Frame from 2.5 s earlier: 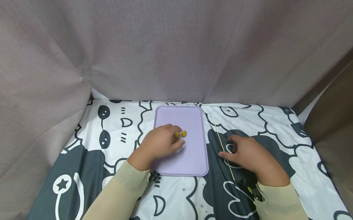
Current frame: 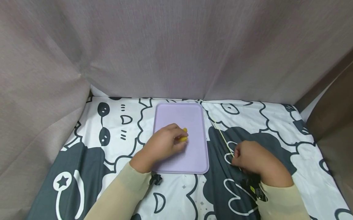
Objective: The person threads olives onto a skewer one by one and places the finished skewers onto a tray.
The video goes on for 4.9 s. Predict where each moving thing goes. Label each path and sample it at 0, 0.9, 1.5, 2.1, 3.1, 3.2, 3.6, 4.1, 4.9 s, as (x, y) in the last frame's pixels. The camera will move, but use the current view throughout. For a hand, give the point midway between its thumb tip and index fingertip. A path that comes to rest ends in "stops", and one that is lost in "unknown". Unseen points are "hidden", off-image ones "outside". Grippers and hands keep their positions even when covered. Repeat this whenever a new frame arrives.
thin wooden skewer: (227, 145) (207, 123) (203, 122) (197, 128) (195, 131) stops
yellow-green olive: (184, 139) (181, 125) (172, 119) (160, 112) (159, 111) (159, 111) (161, 112) (165, 114) (169, 116)
left hand: (191, 139) (186, 126) (175, 119) (165, 110) (163, 110) (164, 110) (166, 111) (170, 113) (173, 116)
right hand: (242, 161) (229, 140) (229, 139) (227, 145) stops

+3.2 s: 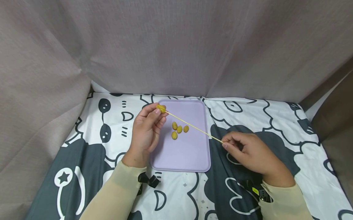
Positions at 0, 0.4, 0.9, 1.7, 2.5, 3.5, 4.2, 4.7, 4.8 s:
yellow-green olive: (161, 109) (163, 110) (167, 112) (171, 114) (175, 117) (179, 120) (181, 121) (184, 123) (184, 123)
left hand: (165, 108) (167, 109) (171, 111) (175, 114) (178, 118) (184, 121) (186, 122) (189, 124) (189, 124)

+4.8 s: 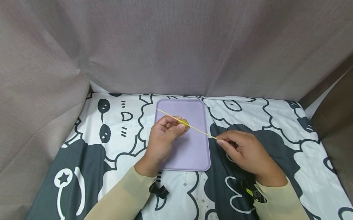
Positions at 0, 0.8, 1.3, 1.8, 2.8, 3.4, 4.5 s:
thin wooden skewer: (191, 126) (190, 127) (189, 128) (188, 129) (185, 133) (184, 134) (183, 136)
yellow-green olive: (184, 123) (188, 127) (191, 129) (193, 132) (197, 137) (200, 139) (203, 142)
left hand: (188, 124) (193, 127) (196, 129) (198, 132) (203, 138) (205, 140) (208, 143)
right hand: (223, 142) (222, 142) (220, 142) (220, 143) (217, 144) (216, 145) (214, 146)

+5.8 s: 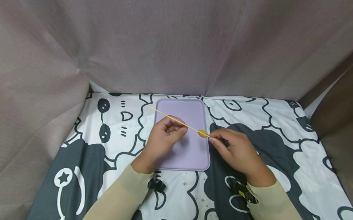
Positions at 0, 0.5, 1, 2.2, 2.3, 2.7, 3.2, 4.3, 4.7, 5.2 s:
yellow-green olive: hidden hidden (174, 133) (183, 127) (183, 127) (177, 121) (164, 113) (143, 103) stops
left hand: (191, 127) (184, 127) (180, 133) (190, 128) (190, 127) (184, 123) (168, 113) (149, 101) stops

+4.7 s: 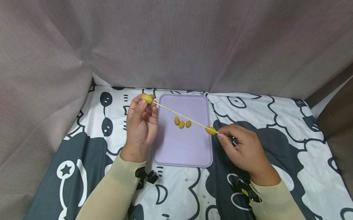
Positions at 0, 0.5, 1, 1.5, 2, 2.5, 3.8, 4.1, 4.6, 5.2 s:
yellow-green olive: (147, 98) (148, 98) (149, 100) (150, 100) (161, 105) (165, 107) (178, 113) (181, 115) (184, 118) (189, 121)
left hand: (152, 97) (153, 98) (155, 100) (156, 101) (165, 105) (169, 107) (182, 116) (184, 117) (188, 120) (192, 124)

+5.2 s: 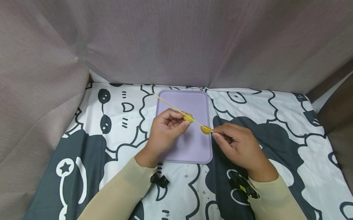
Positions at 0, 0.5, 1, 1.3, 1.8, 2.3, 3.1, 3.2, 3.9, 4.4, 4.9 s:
thin wooden skewer: (186, 116) (186, 116) (185, 116) (185, 116) (185, 117) (185, 116) (189, 110) stops
yellow-green olive: (206, 130) (205, 130) (205, 130) (205, 130) (205, 130) (207, 128) (212, 124) stops
yellow-green olive: (188, 118) (191, 120) (193, 122) (194, 122) (195, 123) (195, 122) (200, 117) stops
yellow-green olive: (188, 120) (188, 120) (188, 120) (188, 120) (188, 120) (188, 120) (188, 120) (188, 120) (189, 119) (194, 117) (195, 116)
left hand: (191, 121) (194, 124) (195, 125) (196, 126) (197, 127) (199, 123) (190, 108) (192, 108) (192, 123) (200, 119) (201, 118)
right hand: (218, 134) (217, 135) (217, 135) (217, 136) (217, 135) (219, 132) (224, 129) stops

